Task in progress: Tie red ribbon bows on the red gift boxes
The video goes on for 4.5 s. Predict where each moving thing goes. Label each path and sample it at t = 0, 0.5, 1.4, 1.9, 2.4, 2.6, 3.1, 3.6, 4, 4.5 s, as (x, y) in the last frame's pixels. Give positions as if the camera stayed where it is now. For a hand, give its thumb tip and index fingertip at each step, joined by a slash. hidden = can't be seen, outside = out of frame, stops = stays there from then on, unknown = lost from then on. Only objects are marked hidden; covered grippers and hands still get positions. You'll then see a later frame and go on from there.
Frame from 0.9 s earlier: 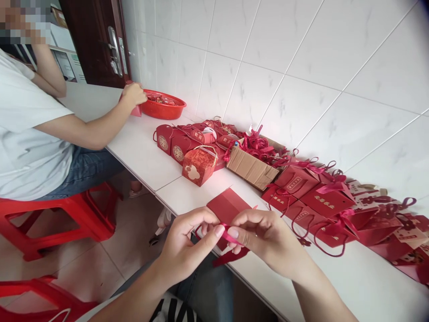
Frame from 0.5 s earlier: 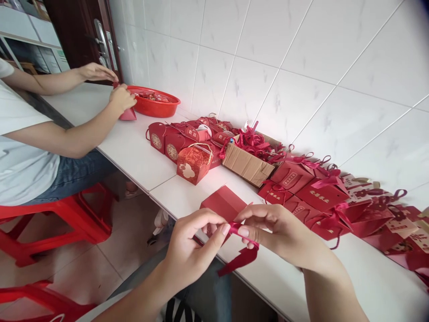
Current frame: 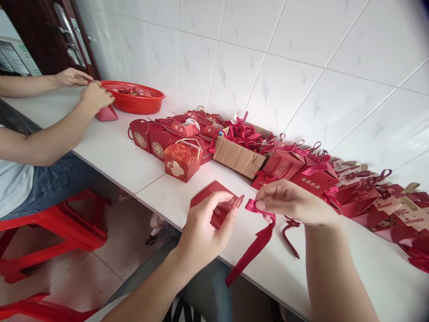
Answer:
red gift box with cord handles: (214, 202) (214, 203) (213, 204) (217, 214) (216, 214) (214, 208) (217, 218) (232, 230) (239, 237) (241, 240)
red satin ribbon: (263, 234) (256, 235) (253, 237) (248, 233) (244, 231) (234, 218) (231, 213) (252, 241) (253, 259) (256, 267)
left hand: (235, 213)/(237, 203) (234, 214)/(237, 202) (233, 215)/(236, 204) (225, 200)/(227, 188) (226, 201)/(230, 189) (225, 198)/(231, 192) (222, 185)/(224, 172) (218, 207)/(216, 192) (225, 221)/(229, 199) (223, 213)/(229, 202)
right hand: (258, 210)/(260, 215) (244, 210)/(249, 221) (236, 212)/(241, 222) (231, 206)/(241, 219) (233, 206)/(238, 220) (239, 198)/(240, 202) (236, 186)/(233, 199) (229, 198)/(233, 212) (229, 208)/(230, 222) (228, 211)/(234, 224)

